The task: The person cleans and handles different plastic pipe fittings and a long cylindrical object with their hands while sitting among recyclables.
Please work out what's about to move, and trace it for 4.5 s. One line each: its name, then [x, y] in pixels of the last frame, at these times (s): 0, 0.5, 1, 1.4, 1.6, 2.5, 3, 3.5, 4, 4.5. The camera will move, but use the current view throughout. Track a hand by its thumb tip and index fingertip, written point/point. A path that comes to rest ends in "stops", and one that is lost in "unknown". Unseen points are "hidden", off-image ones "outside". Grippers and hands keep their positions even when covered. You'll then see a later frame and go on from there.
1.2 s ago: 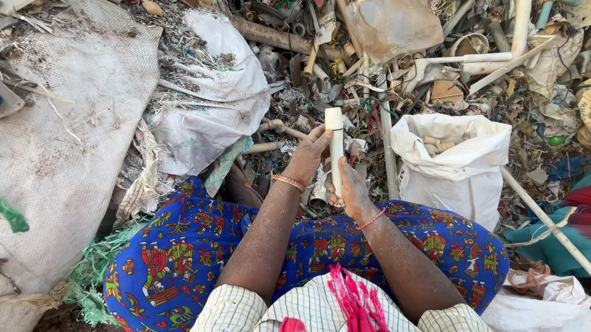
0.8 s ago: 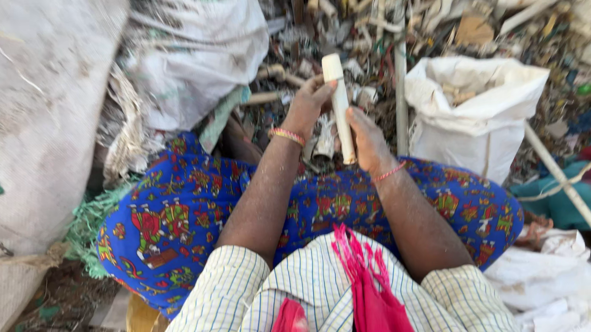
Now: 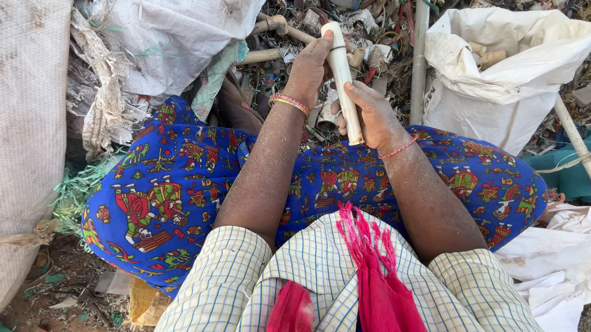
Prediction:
left hand: [328, 34]/[344, 42] [330, 35]/[332, 40] [323, 30]/[342, 27] [328, 32]/[338, 33] [332, 33]/[339, 33] [341, 33]/[343, 32] [338, 32]/[345, 28] [338, 34]/[344, 32] [341, 36]/[345, 32] [338, 29]/[352, 29]
right hand: [352, 83]/[338, 86] [339, 91]/[354, 66] [349, 86]/[335, 80] [335, 97]/[337, 81] [336, 90]/[341, 80] [340, 80]/[346, 81] [351, 79]/[337, 90] [352, 80]/[335, 88] [350, 82]/[341, 86] [344, 82]/[339, 76]

